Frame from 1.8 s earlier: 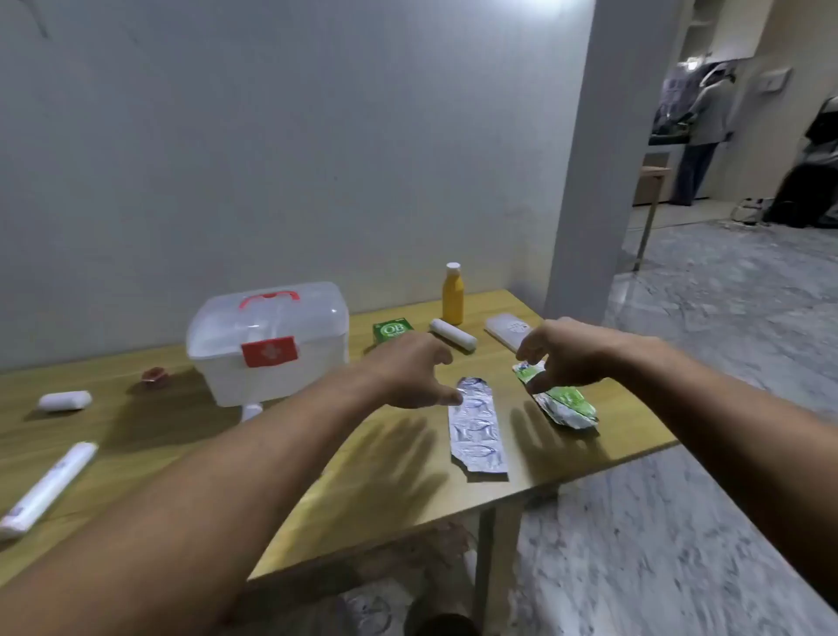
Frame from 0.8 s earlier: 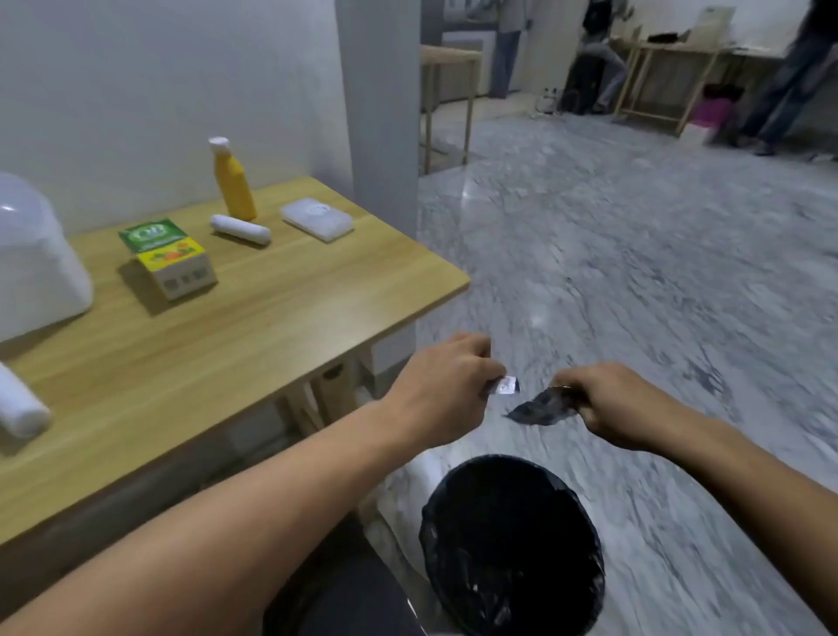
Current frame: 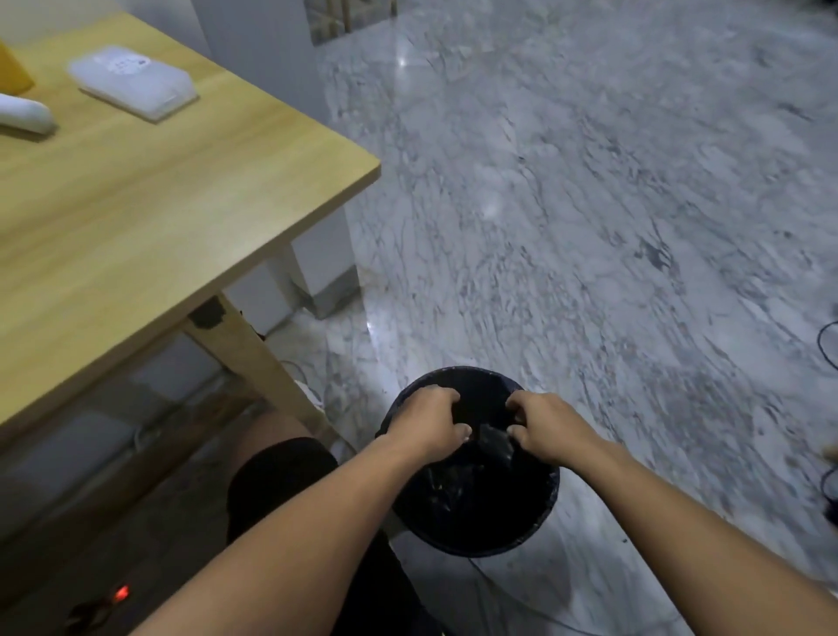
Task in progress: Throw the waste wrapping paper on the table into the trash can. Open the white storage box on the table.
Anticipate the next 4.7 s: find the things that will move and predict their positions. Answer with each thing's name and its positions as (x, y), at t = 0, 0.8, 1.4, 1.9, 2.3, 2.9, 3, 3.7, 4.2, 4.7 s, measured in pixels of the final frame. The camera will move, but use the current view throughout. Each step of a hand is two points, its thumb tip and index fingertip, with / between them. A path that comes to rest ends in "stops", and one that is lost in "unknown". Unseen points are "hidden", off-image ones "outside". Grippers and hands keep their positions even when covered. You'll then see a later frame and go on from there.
green and white wrapper: (495, 445) (428, 575) hidden hidden hidden hidden hidden hidden hidden hidden
left hand: (470, 425)/(455, 391) (427, 270)/(407, 225) outside outside outside outside outside unknown
right hand: (509, 425)/(508, 403) (429, 220)/(419, 173) outside outside outside outside outside unknown

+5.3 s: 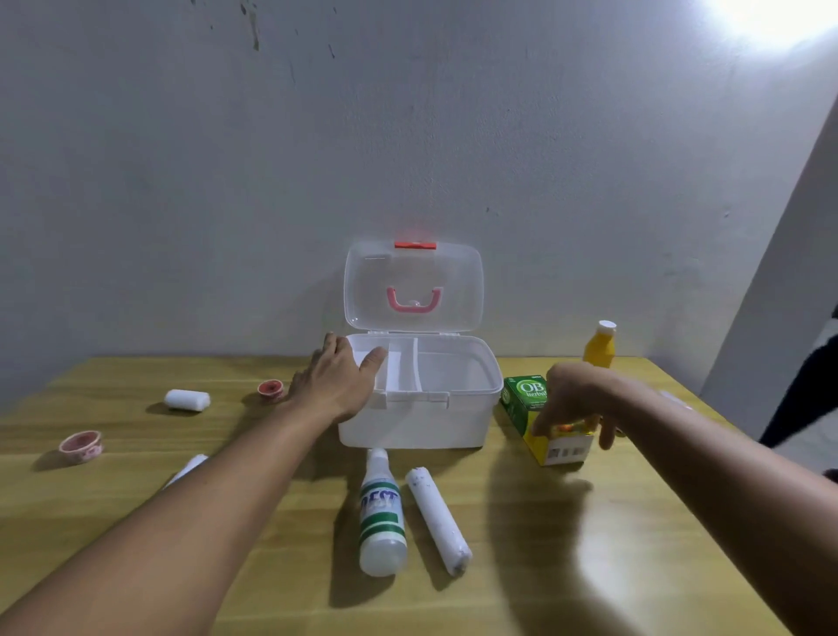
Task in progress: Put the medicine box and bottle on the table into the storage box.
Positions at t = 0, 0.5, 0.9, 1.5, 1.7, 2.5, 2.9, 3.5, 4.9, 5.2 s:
green and yellow medicine box: (545, 420) (512, 327) (448, 374) (432, 378) (432, 380) (439, 383) stops
flat translucent plastic case: (676, 400) (676, 400) (676, 400) (676, 400) (676, 400) (671, 419) (663, 416) (477, 354) hidden hidden
white gauze roll: (599, 407) (599, 407) (599, 407) (599, 407) (599, 407) (599, 407) (599, 407) (599, 407) (599, 407) (579, 413)
left hand: (380, 347)/(342, 334) (383, 351)/(352, 329) (379, 357)/(355, 329) (379, 362)/(355, 330) (379, 361)/(356, 330) (412, 356)/(401, 338) (410, 356)/(404, 341) (410, 356)/(397, 344) (421, 354)/(405, 348) (422, 356)/(400, 368)
right hand: (533, 440)/(563, 420) (520, 330)/(528, 314) (445, 377)/(442, 358) (441, 391)/(447, 375) (444, 381)/(445, 371) (664, 420)/(676, 424) (671, 435)/(683, 423) (514, 365)/(501, 328) (576, 383)/(579, 386) (569, 401)/(588, 413)

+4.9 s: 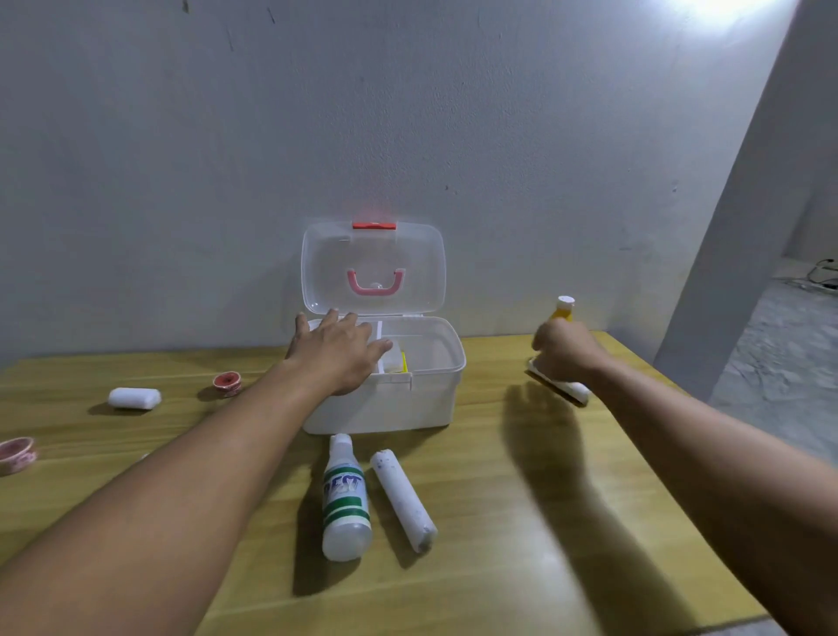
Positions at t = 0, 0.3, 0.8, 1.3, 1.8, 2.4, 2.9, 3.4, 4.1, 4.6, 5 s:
white bottle with green label: (346, 500) (346, 500) (346, 500) (344, 511) (419, 347) (400, 352) stops
yellow bottle with white cap: (562, 313) (562, 313) (562, 313) (562, 313) (562, 313) (562, 313) (550, 342) (556, 344) (428, 351) (417, 351) (417, 351)
white gauze roll: (560, 382) (541, 387) (486, 459) (479, 455) (479, 455) (479, 455) (479, 455) (479, 455) (479, 455) (479, 455) (466, 451)
left hand: (383, 336)/(367, 331) (384, 338)/(363, 352) (373, 323)/(349, 322) (343, 347)/(333, 356) (331, 326)/(332, 338) (344, 341)/(330, 320) stops
right hand: (537, 358)/(540, 361) (531, 376)/(549, 386) (473, 472)/(464, 420) (315, 469)/(353, 457) (402, 321)/(416, 287) (390, 364)/(398, 327) (557, 323)/(555, 304) (574, 322)/(561, 313) (429, 335)/(429, 319) (417, 381)/(441, 387) (372, 473)/(399, 459)

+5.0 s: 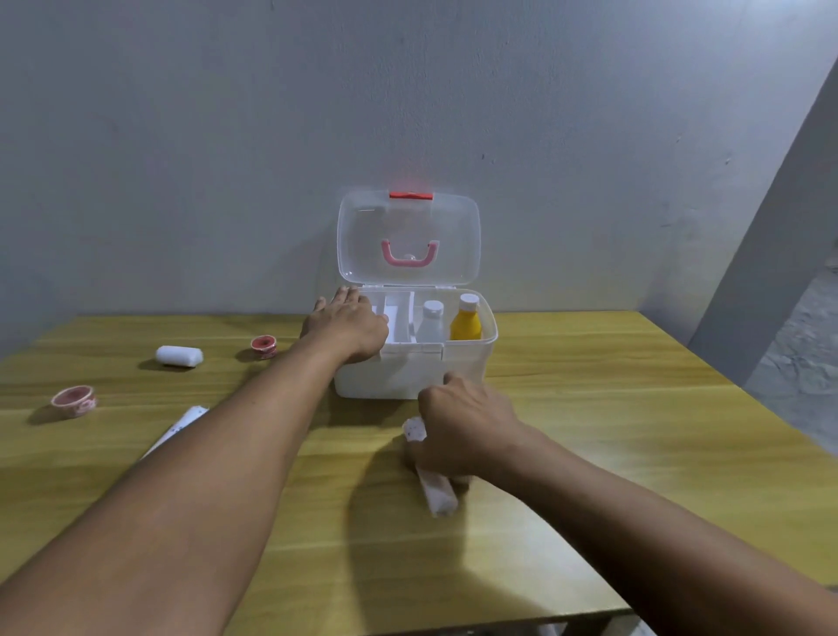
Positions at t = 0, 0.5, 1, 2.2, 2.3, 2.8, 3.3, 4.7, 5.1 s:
white gauze roll: (497, 418) (482, 411) (490, 298) hidden hidden hidden hidden hidden hidden
white gauze roll: (431, 469) (454, 403) (463, 305) hidden hidden hidden hidden hidden hidden
long white wrapped gauze roll: (177, 430) (177, 430) (177, 430) (177, 430) (169, 452) (212, 378) (230, 340) (393, 325) (396, 317)
small red tape roll: (263, 345) (263, 345) (263, 345) (263, 345) (263, 345) (263, 345) (263, 345) (263, 345) (247, 356)
left hand: (378, 310)/(358, 290) (377, 310)/(359, 288) (378, 310)/(359, 288) (211, 453)/(176, 423) (186, 454)/(166, 430) (188, 379)/(207, 362) (222, 357)/(231, 337) (393, 296)/(381, 291) (267, 353)/(276, 340)
right hand: (404, 434)/(430, 422) (429, 370)/(429, 337) (440, 317)/(461, 292) (437, 320)/(451, 293) (438, 321)/(450, 294) (440, 324)/(450, 297) (440, 323)/(447, 300) (434, 324)/(442, 307) (441, 324)/(446, 309)

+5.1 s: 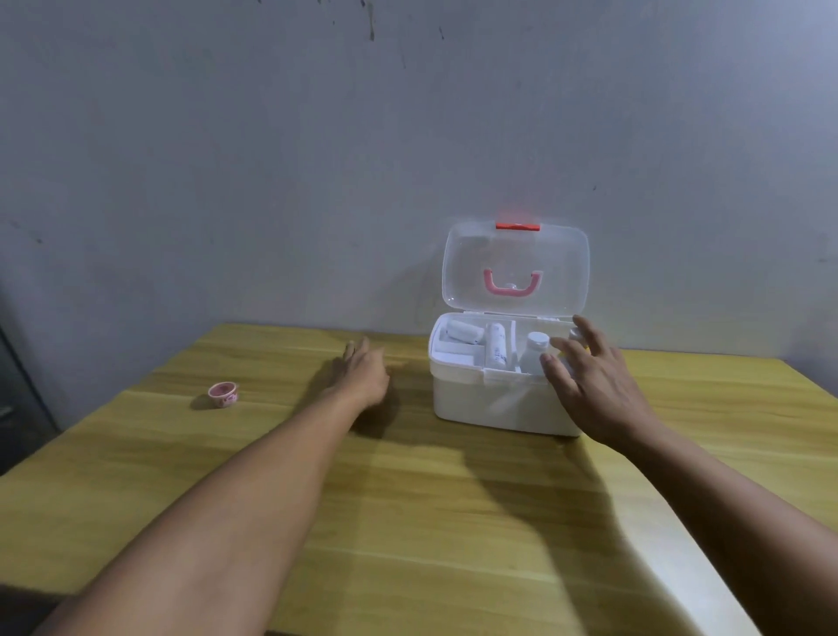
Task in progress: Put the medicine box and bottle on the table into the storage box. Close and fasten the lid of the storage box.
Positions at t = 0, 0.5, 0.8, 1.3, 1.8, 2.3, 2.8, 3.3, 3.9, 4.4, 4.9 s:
small red tape roll: (352, 372) (334, 383) (254, 386) (335, 346) (478, 344) hidden hidden hidden hidden hidden hidden
pink and white tape roll: (223, 393) (223, 393) (264, 380) (338, 355) (478, 357) hidden hidden hidden hidden (476, 356) (476, 356)
left hand: (372, 368)/(379, 356) (335, 379)/(334, 379) (261, 391)/(256, 384) (347, 352)/(345, 344) (487, 357)/(487, 338) (469, 357)/(464, 370) (499, 325)/(462, 294) (506, 340)/(464, 308) (502, 321)/(454, 281) (480, 278)/(479, 281) (507, 393)/(482, 316)
right hand: (546, 356)/(550, 341) (542, 357)/(552, 344) (546, 358)/(556, 335) (551, 359)/(577, 326) (553, 362)/(577, 324) (552, 361)/(577, 321) (548, 280)/(567, 255) (528, 252)/(536, 223) (540, 211)/(538, 204) (538, 354)/(532, 348) (535, 399)/(554, 313)

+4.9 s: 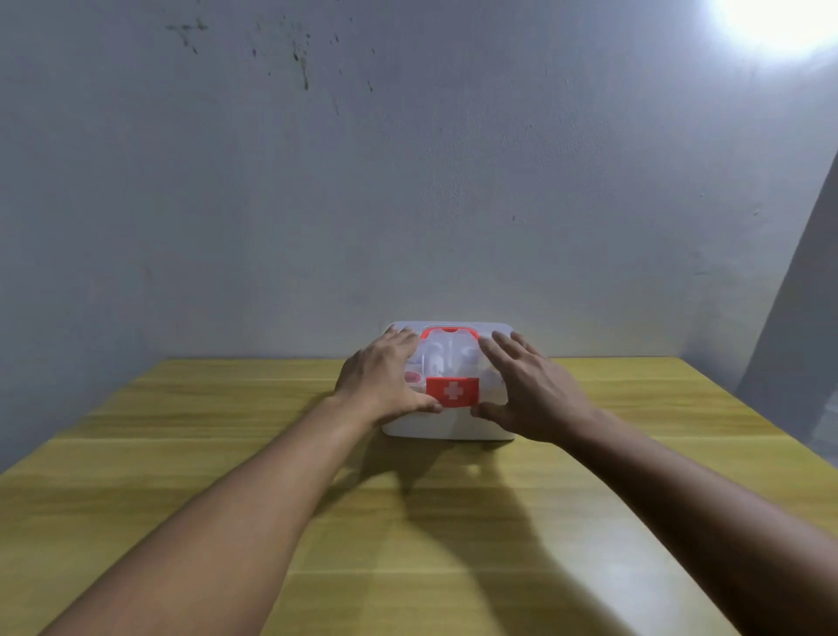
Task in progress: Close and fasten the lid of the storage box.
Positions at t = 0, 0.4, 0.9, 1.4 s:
white storage box with red latch: (450, 383) (451, 381) (453, 368) (451, 351)
left hand: (444, 405)/(419, 336) (447, 400)/(420, 344) (431, 391)/(421, 333) (433, 371)/(424, 314)
right hand: (468, 408)/(481, 329) (470, 400)/(480, 328) (490, 383)/(482, 316) (486, 363)/(479, 308)

